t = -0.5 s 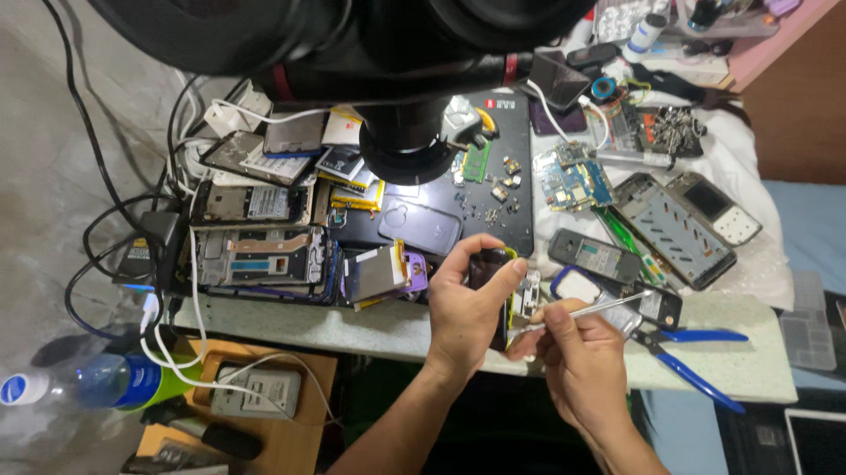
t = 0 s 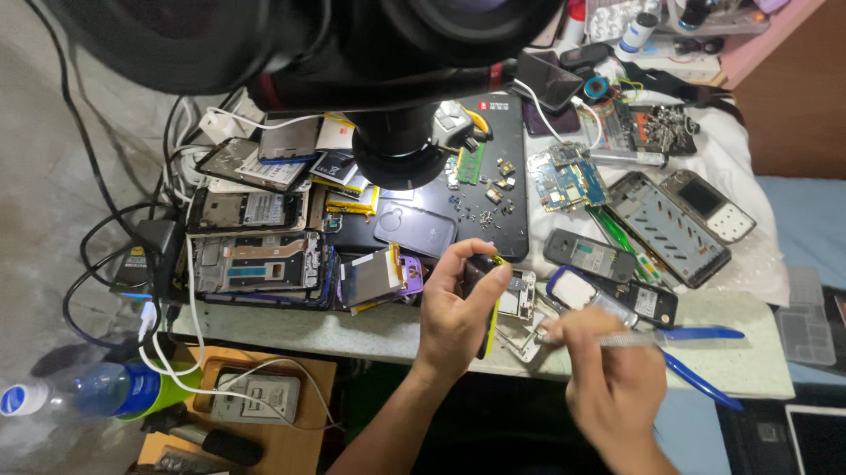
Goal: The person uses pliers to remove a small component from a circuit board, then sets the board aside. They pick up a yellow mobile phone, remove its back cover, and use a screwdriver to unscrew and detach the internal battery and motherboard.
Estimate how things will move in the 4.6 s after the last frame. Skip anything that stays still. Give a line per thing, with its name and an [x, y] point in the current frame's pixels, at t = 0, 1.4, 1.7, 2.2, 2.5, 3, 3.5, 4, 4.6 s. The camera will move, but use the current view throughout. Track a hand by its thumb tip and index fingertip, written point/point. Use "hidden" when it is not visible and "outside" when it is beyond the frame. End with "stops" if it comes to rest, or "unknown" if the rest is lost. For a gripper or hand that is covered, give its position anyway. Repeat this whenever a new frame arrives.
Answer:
yellow phone housing frame: [493, 311] [496, 315] [497, 317] [494, 318] [493, 316] [498, 317] [516, 321] [515, 357] [518, 352]
phone body with blue circuit board: [481, 293] [480, 308] [478, 309] [481, 304] [477, 299] [485, 300] [487, 293] [483, 274] [495, 274]
thin silver screwdriver: [619, 339] [537, 263] [528, 265] [525, 265] [526, 270] [534, 331] [542, 394] [550, 460] [551, 451]
left hand: [507, 270]/[497, 250] [487, 261]/[525, 263] [484, 265]/[520, 265] [483, 265]/[510, 262] [475, 262]/[508, 259] [477, 254]/[510, 254] [473, 244]/[500, 236] [443, 227]/[474, 213] [452, 235]/[483, 220]
right hand: [569, 319]/[553, 328] [507, 311]/[521, 272] [505, 312]/[511, 277] [502, 314]/[505, 277] [502, 312]/[502, 268] [511, 316]/[514, 275] [541, 328]/[550, 294] [546, 414]/[543, 395] [542, 398]/[543, 389]

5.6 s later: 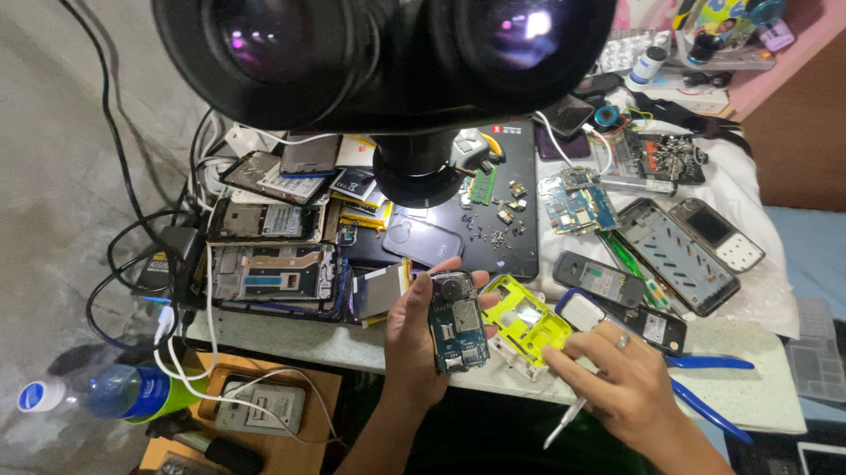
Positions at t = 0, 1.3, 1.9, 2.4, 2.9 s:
yellow phone housing frame: [527, 321] [503, 304] stops
phone body with blue circuit board: [456, 322] [520, 352] [527, 360] stops
thin silver screwdriver: [570, 414] [574, 349] [570, 341] [566, 334] [635, 325]
left hand: [419, 278]/[456, 261] [517, 358]/[524, 312] [526, 367]/[532, 317] stops
right hand: [577, 380]/[550, 351] [553, 359]/[550, 352] [542, 354]/[540, 320] [554, 338]/[546, 321] [615, 337]/[593, 337]

